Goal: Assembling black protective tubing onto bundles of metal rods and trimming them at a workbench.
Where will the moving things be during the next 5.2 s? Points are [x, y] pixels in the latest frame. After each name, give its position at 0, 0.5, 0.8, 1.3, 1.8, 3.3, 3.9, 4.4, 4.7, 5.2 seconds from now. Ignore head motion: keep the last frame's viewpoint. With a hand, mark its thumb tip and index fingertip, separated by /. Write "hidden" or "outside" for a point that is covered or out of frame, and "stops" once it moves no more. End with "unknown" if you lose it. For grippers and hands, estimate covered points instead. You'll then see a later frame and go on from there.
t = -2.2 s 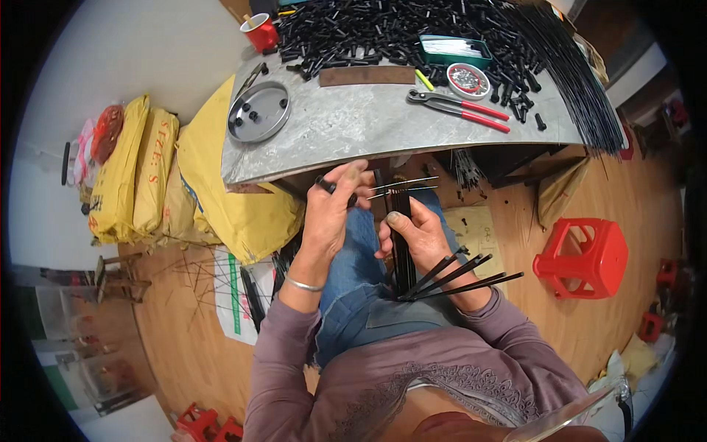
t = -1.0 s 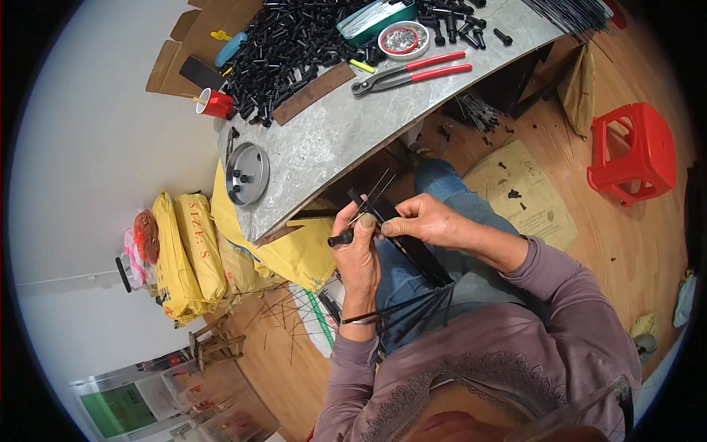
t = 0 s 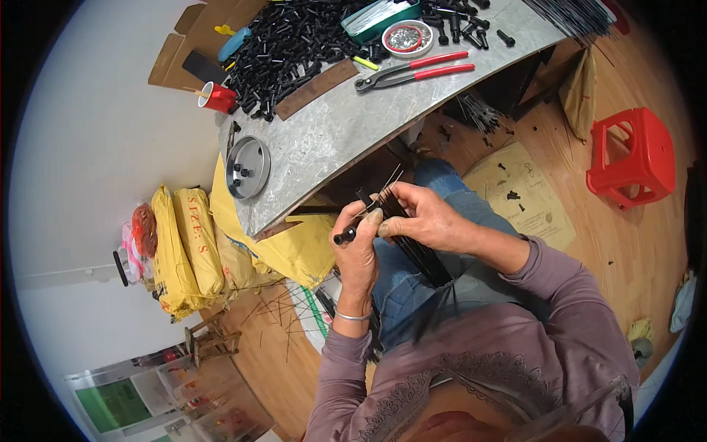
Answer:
bundle of black metal ribs: [415, 250] [415, 245] [414, 247] [411, 251] [412, 249] [420, 244] [409, 233] [378, 226] [392, 234] [388, 237]
black plastic runner sleeve: [346, 235] [318, 180] [353, 175] [352, 175] [353, 174] [364, 176] [363, 152] [341, 164] [343, 171] [336, 178]
left hand: [371, 210]/[371, 197] [292, 171]/[328, 153] [351, 164]/[383, 168] [361, 169]/[361, 158] [367, 168]/[368, 163] [384, 214]/[380, 184] [414, 254]/[396, 210] [363, 188]/[353, 172] [364, 199]/[351, 183] [361, 201]/[353, 185]
right hand: [378, 227]/[377, 214] [382, 218]/[375, 196] [382, 217]/[381, 206] [379, 215]/[381, 212] [380, 213]/[382, 207] [392, 219]/[388, 221] [380, 191]/[375, 186] [369, 198]/[372, 178] [372, 208]/[387, 210] [364, 220]/[386, 221]

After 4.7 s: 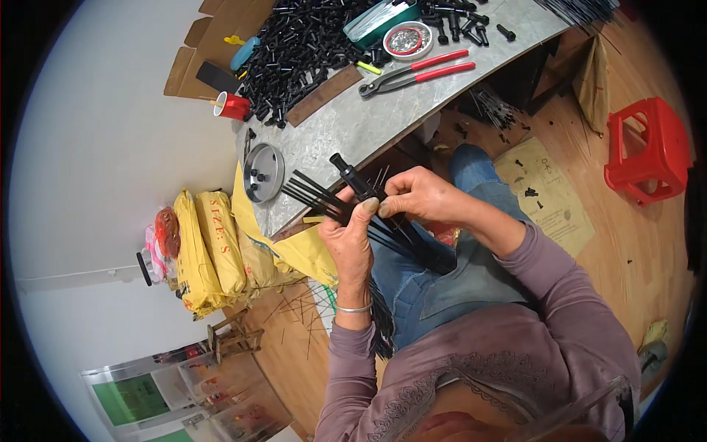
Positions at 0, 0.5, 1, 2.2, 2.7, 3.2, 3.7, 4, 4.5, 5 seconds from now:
black plastic runner sleeve: [349, 175] [343, 182] [339, 185] [345, 184] [345, 182] [340, 175] [343, 175] [343, 176] [347, 180] [332, 184]
left hand: [370, 201]/[357, 186] [366, 203]/[359, 188] [362, 206]/[352, 188] [352, 208]/[366, 190] [347, 202]/[378, 186] [341, 193]/[369, 178] [346, 194]/[370, 180] [349, 194]/[371, 182] [354, 198]/[382, 190] [341, 201]/[371, 200]
right hand: [378, 209]/[393, 211] [371, 221]/[393, 222] [372, 217]/[390, 218] [370, 223]/[384, 206] [371, 221]/[364, 201] [376, 198]/[374, 189] [391, 192]/[399, 197] [387, 186]/[390, 199] [427, 79]/[436, 70] [416, 96]/[428, 96]

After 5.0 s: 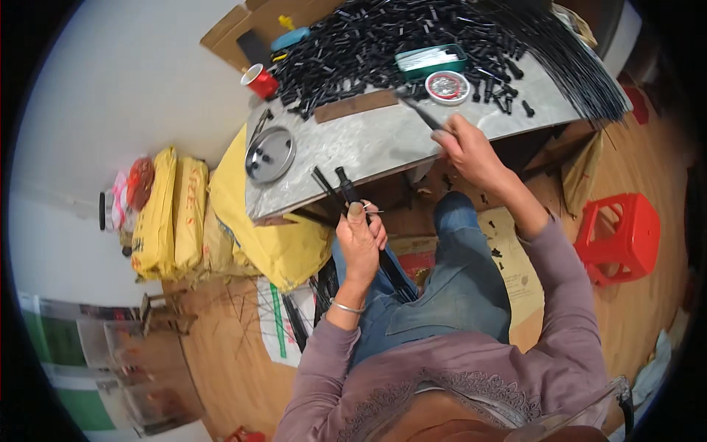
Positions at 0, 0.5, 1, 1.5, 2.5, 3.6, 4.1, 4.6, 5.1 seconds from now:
bundle of black metal ribs: [382, 252] [384, 258] [387, 258] [389, 263] [388, 265] [394, 265] [384, 260] [386, 259] [390, 258]
black plastic runner sleeve: [346, 186] [350, 186] [346, 187] [347, 196] [370, 197] [371, 194] [360, 192] stops
red-handled pincers: [435, 124] [428, 207] [425, 253] [431, 248] [445, 245] [447, 236] [442, 223] [442, 221] [441, 247]
left hand: [352, 203]/[374, 212] [355, 205]/[374, 208] [351, 205]/[372, 211] [350, 217]/[375, 222] [368, 219]/[393, 224] [367, 213]/[395, 221] [355, 213]/[385, 219] [372, 208]/[386, 217] [376, 204]/[385, 216]
right hand: [440, 136]/[448, 139] [444, 215]/[436, 199] [432, 283]/[436, 275] [444, 273]/[444, 268] [462, 271]/[454, 256] [457, 253]/[471, 241] [476, 228]/[469, 211] [472, 233]/[470, 222] [451, 260]/[456, 246]

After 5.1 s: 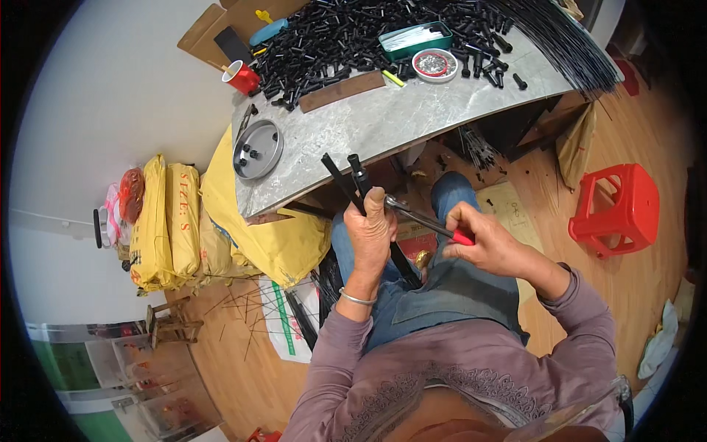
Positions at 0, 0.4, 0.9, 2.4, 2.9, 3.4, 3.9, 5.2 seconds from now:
bundle of black metal ribs: [391, 243] [390, 237] [391, 243] [392, 249] [389, 249] [387, 248] [386, 234] [387, 219]
black plastic runner sleeve: [360, 175] [362, 177] [361, 184] [371, 185] [371, 184] [374, 180] [366, 164] [367, 154]
red-handled pincers: [444, 228] [445, 236] [441, 235] [455, 235] [442, 240] [440, 236] [453, 160] [433, 57]
left hand: [373, 188]/[383, 200] [373, 189]/[392, 194] [352, 200]/[390, 202] [371, 208]/[398, 204] [369, 203]/[397, 203] [366, 200]/[400, 206] [357, 175]/[395, 190] [362, 162]/[392, 168]
right hand: [455, 241]/[460, 226] [463, 264]/[451, 246] [468, 268]/[466, 260] [490, 264]/[481, 264] [454, 259]/[443, 268] [445, 256]/[458, 276] [467, 164]/[457, 151] [442, 67]/[450, 62]

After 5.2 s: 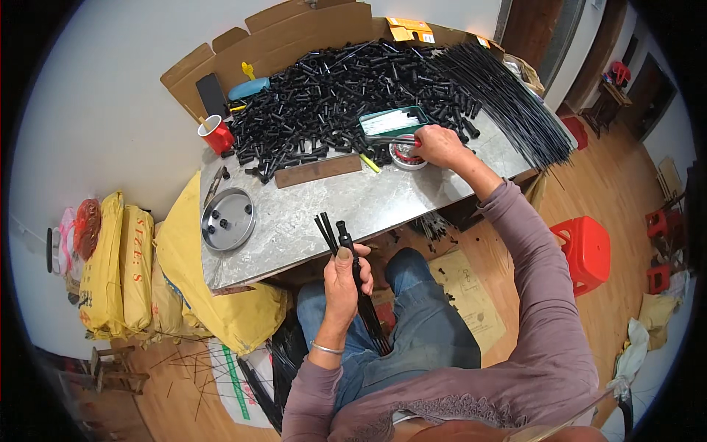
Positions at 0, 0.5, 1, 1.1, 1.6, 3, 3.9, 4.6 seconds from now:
bundle of black metal ribs: [362, 301] [365, 302] [359, 316] [359, 320] [350, 328] [356, 326] [346, 326] [346, 327]
black plastic runner sleeve: [345, 239] [347, 237] [333, 252] [331, 254] [322, 265] [330, 265] [316, 265] [316, 265]
red-handled pincers: [407, 140] [402, 133] [405, 154] [392, 187] [362, 254] [375, 240] [360, 256] [361, 256]
left hand: [341, 248]/[366, 252] [344, 247]/[370, 252] [333, 265]/[357, 262] [331, 269]/[354, 262] [321, 282]/[347, 273] [334, 283]/[352, 268] [315, 281]/[336, 261] [315, 282]/[338, 262]
right hand: [414, 150]/[421, 145] [410, 143]/[414, 140] [387, 168]/[388, 175] [375, 200]/[371, 208] [347, 259]/[350, 262] [348, 254]/[342, 269] [341, 280]/[336, 283] [342, 280]/[338, 283]

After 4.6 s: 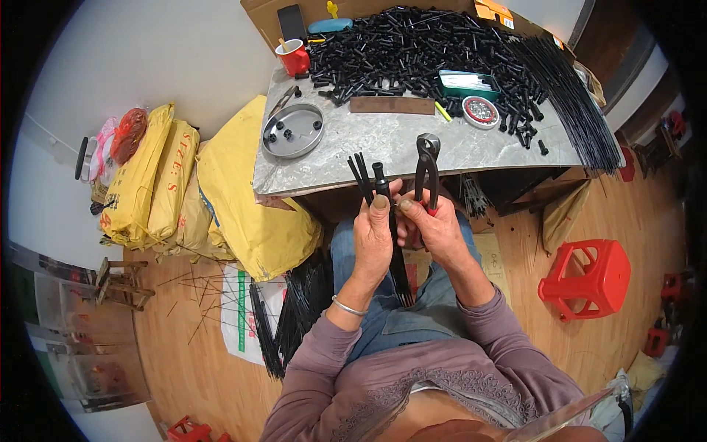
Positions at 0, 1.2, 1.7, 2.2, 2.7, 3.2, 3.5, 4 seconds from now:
bundle of black metal ribs: [393, 252] [395, 256] [394, 253] [393, 253] [402, 252] [405, 250] [396, 244] [407, 171]
black plastic runner sleeve: [380, 182] [385, 183] [383, 181] [387, 184] [391, 184] [398, 181] [387, 166] [404, 133]
red-handled pincers: [426, 183] [425, 188] [413, 187] [443, 247] [463, 231] [473, 227] [441, 197] [442, 139]
left hand: [378, 195]/[399, 189] [384, 196]/[403, 188] [379, 192]/[412, 194] [375, 192]/[413, 210] [383, 193]/[413, 214] [388, 187]/[414, 210] [386, 177]/[404, 191] [431, 164]/[422, 167]
right hand: [404, 202]/[397, 206] [406, 202]/[403, 210] [407, 206]/[398, 201] [441, 267]/[426, 264] [451, 248]/[461, 244] [459, 251]/[464, 250] [441, 219]/[453, 206] [435, 152]/[440, 134]

